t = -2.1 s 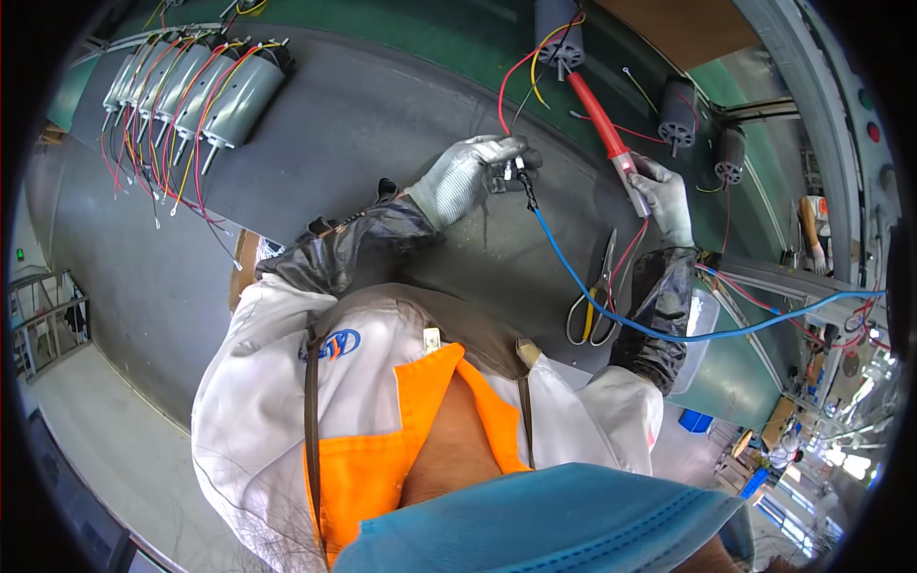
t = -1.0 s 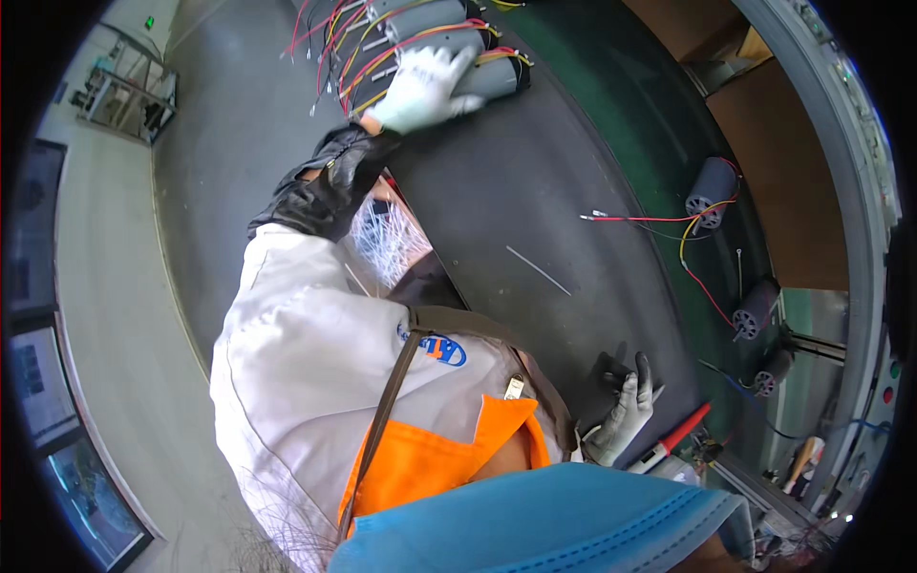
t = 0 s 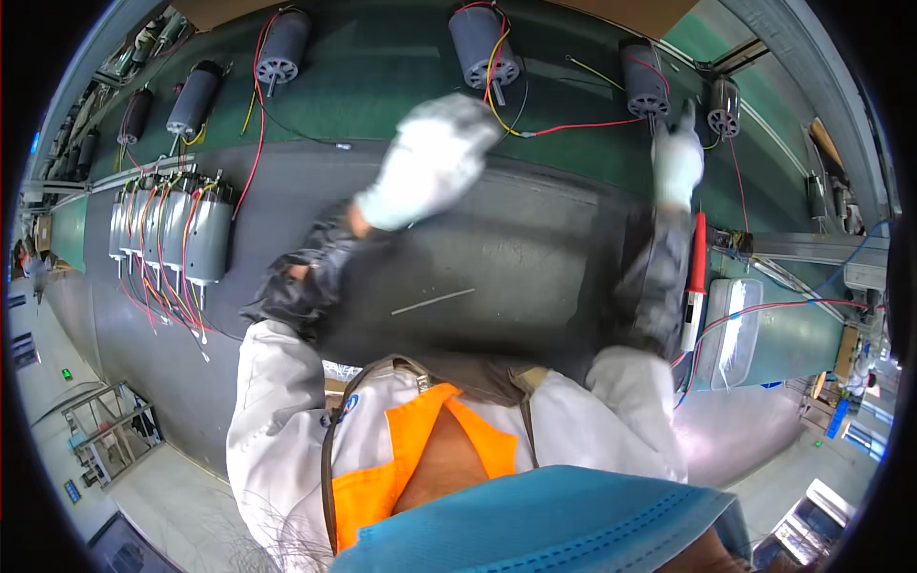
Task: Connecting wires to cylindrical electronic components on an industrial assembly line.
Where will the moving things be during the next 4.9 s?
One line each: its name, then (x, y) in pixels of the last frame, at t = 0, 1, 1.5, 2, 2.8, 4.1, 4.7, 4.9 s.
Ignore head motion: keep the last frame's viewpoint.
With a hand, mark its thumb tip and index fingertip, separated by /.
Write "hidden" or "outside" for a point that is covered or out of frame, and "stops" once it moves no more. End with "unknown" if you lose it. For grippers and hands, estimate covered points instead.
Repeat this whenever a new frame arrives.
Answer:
grey cylindrical motor with wires: (645, 79) (510, 371) (497, 342) (508, 343) (521, 355) (433, 384) (446, 342) (453, 338)
white cable tie: hidden hidden hidden hidden hidden (480, 322) (476, 242) (492, 244)
left hand: (479, 154)/(496, 122) (506, 296)/(493, 240) (496, 238)/(497, 225) (518, 265)/(476, 282) (499, 289)/(502, 276) (440, 274)/(408, 309) (472, 253)/(463, 250) (477, 256)/(471, 248)
right hand: (660, 121)/(689, 104) (521, 371)/(534, 344) (551, 319)/(556, 275) (330, 440)/(317, 425) (726, 299)/(728, 295) (516, 323)/(514, 301) (506, 262)/(496, 236) (514, 250)/(511, 213)

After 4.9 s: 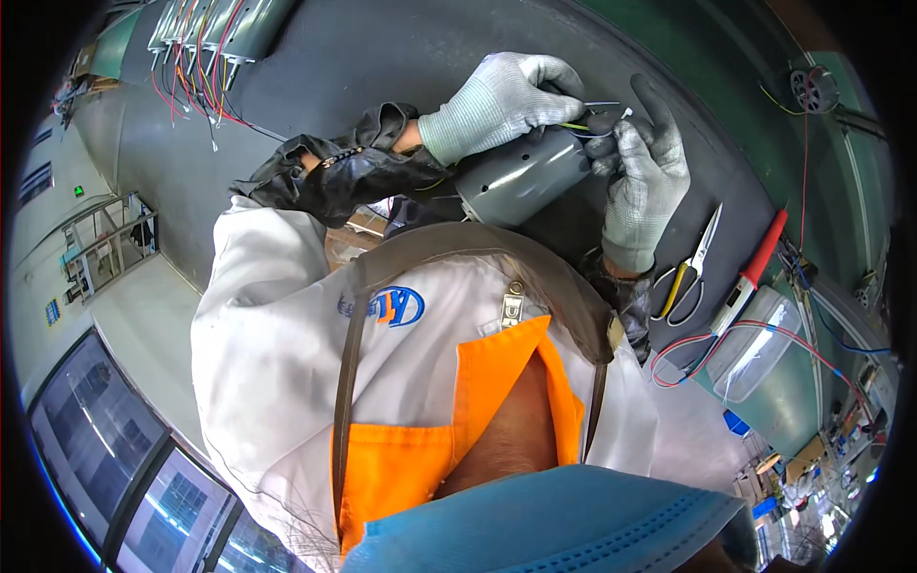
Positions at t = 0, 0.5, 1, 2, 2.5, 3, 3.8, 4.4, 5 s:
yellow-handled scissors: (689, 271) (689, 271) (689, 271) (689, 271) (689, 271) (689, 271) (689, 271) (631, 282) (631, 211)
grey cylindrical motor with wires: (527, 175) (533, 182) (532, 182) (534, 187) (545, 192) (538, 195) (534, 190) stops
white cable tie: (603, 106) (622, 114) (625, 120) (626, 123) (629, 145) (642, 129) (657, 105) (623, 111) (626, 109)
left hand: (580, 111)/(574, 103) (600, 118)/(594, 105) (600, 121)/(598, 108) (611, 129)/(614, 112) (582, 134)/(597, 110) (591, 167)/(587, 155) (589, 148)/(593, 123) (630, 76)/(628, 104) (609, 107)/(640, 98)
right hand: (626, 122)/(636, 88) (620, 133)/(617, 92) (634, 129)/(633, 90) (624, 129)/(613, 100) (653, 149)/(648, 141) (680, 113)/(654, 101) (715, 228)/(728, 218) (615, 327)/(649, 295) (612, 244)/(648, 195)

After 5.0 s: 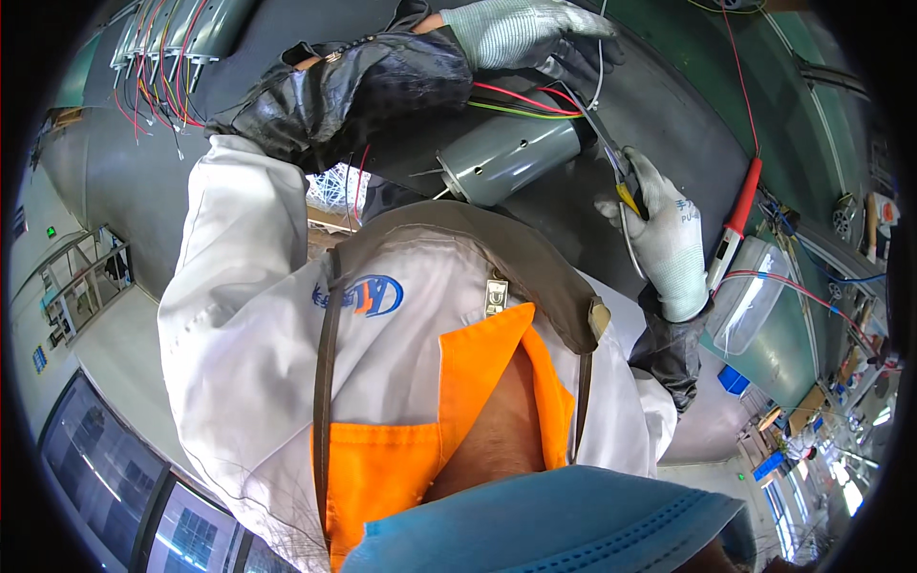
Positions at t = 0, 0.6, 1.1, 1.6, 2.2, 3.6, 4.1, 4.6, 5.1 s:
red test probe: (736, 225) (736, 225) (736, 225) (736, 225) (736, 225) (678, 83) outside (739, 179) (750, 150)
blue test lead with clip: (774, 212) (774, 212) (774, 212) (772, 178) (632, 114) (587, 66) (566, 55) (557, 59) hidden
yellow-handled scissors: (615, 165) (666, 192) stops
grey cylindrical motor with wires: (513, 150) (534, 119) outside stops
white cable tie: (600, 64) (526, 118) (469, 164) stops
left hand: (585, 62)/(613, 53) (518, 139)/(529, 78) outside (560, 38)/(583, 54) outside/(591, 18) (529, 2)/(560, 15) (494, 4)/(523, 12) outside/(530, 5) outside
right hand: (600, 200)/(628, 149) (561, 131)/(549, 140) (678, 182)/(676, 159) (687, 154)/(681, 150) (605, 82)/(626, 34) (689, 149)/(707, 127) (633, 21)/(630, 5) (715, 216)/(742, 204) (666, 142)/(678, 105)

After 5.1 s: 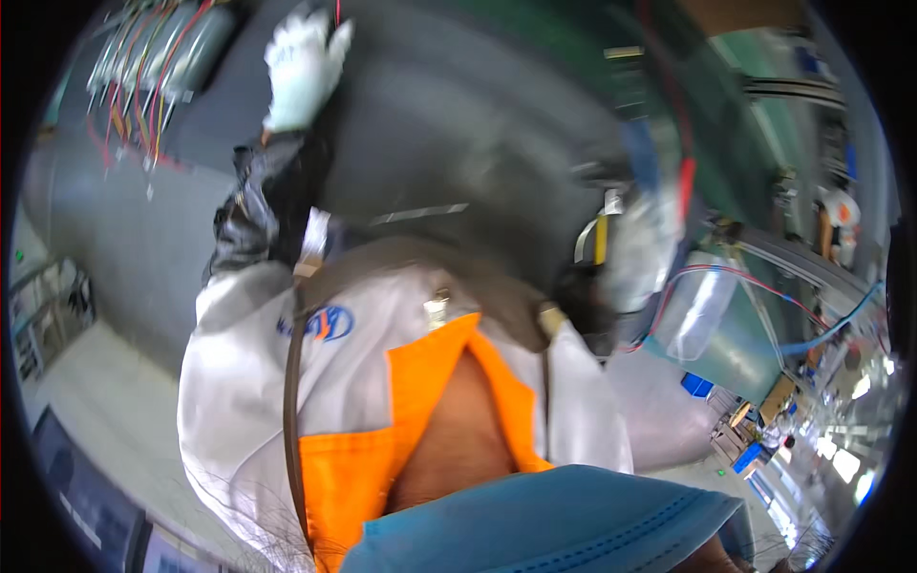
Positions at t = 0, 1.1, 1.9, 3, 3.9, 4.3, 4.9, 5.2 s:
grey cylindrical motor with wires: hidden outside (519, 131) (552, 151) (495, 198) (503, 204) (490, 203) (488, 197)
left hand: (342, 30)/(320, 27) (313, 235)/(322, 220) (538, 90)/(548, 55) (550, 117)/(511, 111) (506, 154)/(479, 139) (499, 163)/(468, 151) (512, 143)/(514, 148) (519, 127)/(487, 117)
right hand: (607, 182)/(619, 146) outside (508, 204)/(520, 148) (284, 167)/(293, 162) (720, 285)/(723, 282) (670, 256)/(673, 236) (521, 201)/(529, 179) (514, 207)/(515, 180)

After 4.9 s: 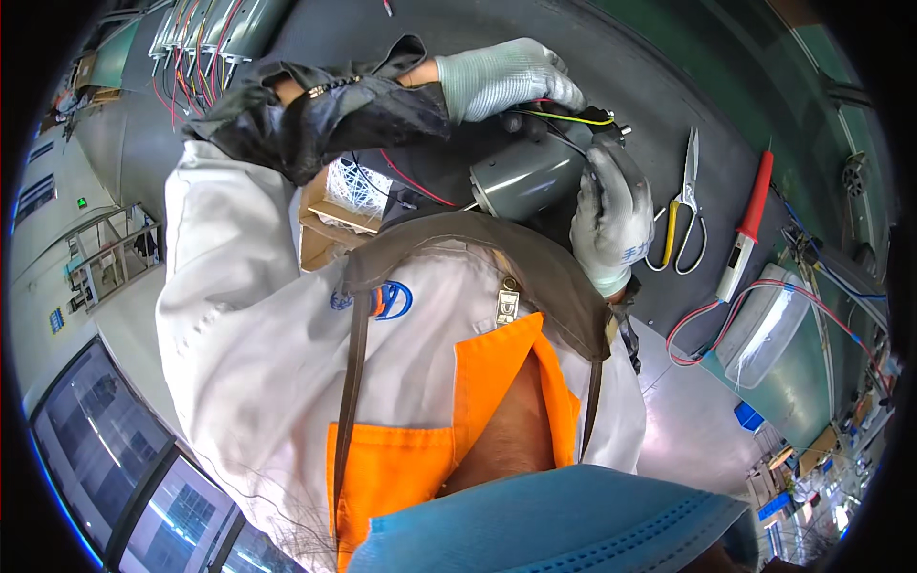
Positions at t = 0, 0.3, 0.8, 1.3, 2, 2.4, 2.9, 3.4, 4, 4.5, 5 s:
yellow-handled scissors: (682, 208) (682, 208) (682, 208) (682, 208) (682, 208) (682, 208) (682, 208) (682, 208) (644, 259) (653, 248) (681, 223)
grey cylindrical motor with wires: (542, 168) (543, 164) (533, 169) (548, 186) (565, 197) (568, 203) (563, 194) (558, 204) (556, 193) stops
white cable tie: (656, 216) (658, 213) (603, 92) (626, 131) (642, 161) (663, 159) (665, 152) (666, 142) (655, 134) (659, 127) (433, 144)
left hand: (571, 106)/(576, 115) (581, 92)/(549, 82) (589, 105)/(577, 109) (610, 131)/(611, 121) (607, 145)/(619, 125) (612, 192)/(610, 174) (587, 182)/(587, 169) (617, 193)/(622, 157) (631, 126)/(664, 125) (627, 126)/(674, 119) (494, 133)/(537, 164)
right hand: (582, 175)/(590, 148) (574, 180)/(575, 148) (613, 146)/(616, 122) (648, 141)/(651, 108) (671, 167)/(668, 159) (688, 166)/(685, 148) (675, 158)/(656, 151) (753, 222)/(759, 202) (609, 303)/(654, 268) (626, 276)/(659, 233) (675, 250)/(703, 230)

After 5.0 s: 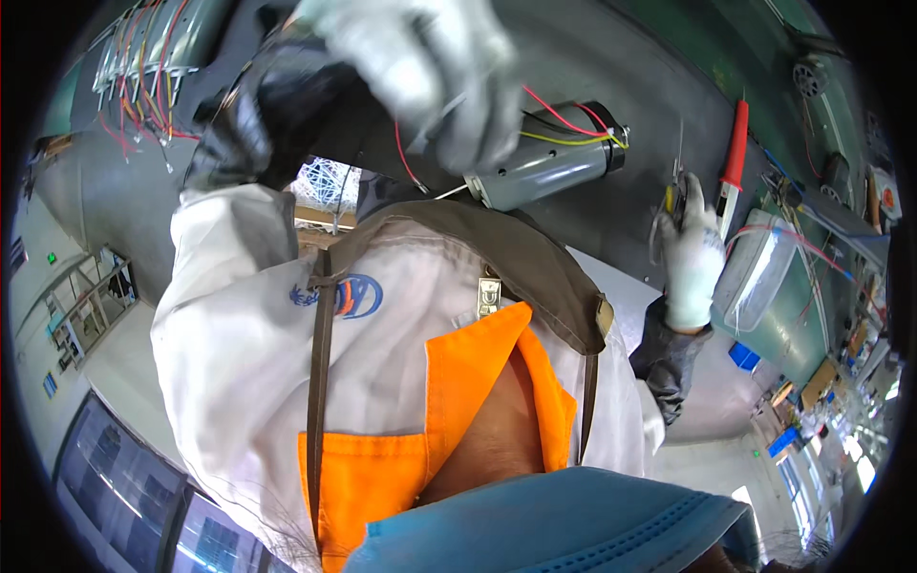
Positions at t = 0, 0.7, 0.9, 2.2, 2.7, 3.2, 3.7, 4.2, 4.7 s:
red test probe: (732, 172) (732, 172) (732, 172) (732, 172) (732, 172) (686, 57) (658, 36) (740, 208) (740, 208)
blue test lead with clip: (775, 178) (775, 178) (775, 178) (654, 154) (632, 110) (625, 105) (611, 97) (607, 112) (804, 144)
grey cylindrical motor with wires: (552, 158) outside outside stops
white cable tie: (444, 115) hidden hidden (622, 69) (592, 88) (582, 58) (568, 66) (563, 73) (401, 33)
left hand: (516, 102)/(551, 134) outside (544, 10)/(548, 2) (641, 35)/(651, 59) (590, 32)/(613, 38) (578, 20)/(605, 37) (555, 25)/(581, 33) (570, 31)/(581, 50) (405, 1)/(420, 19)
right hand: (668, 216)/(693, 195) (604, 24)/(599, 10) (630, 128)/(630, 107) (643, 121)/(681, 83) (664, 141)/(724, 109) (703, 119)/(713, 93) (690, 101)/(698, 83) (627, 178)/(654, 128) (682, 130)/(689, 112)

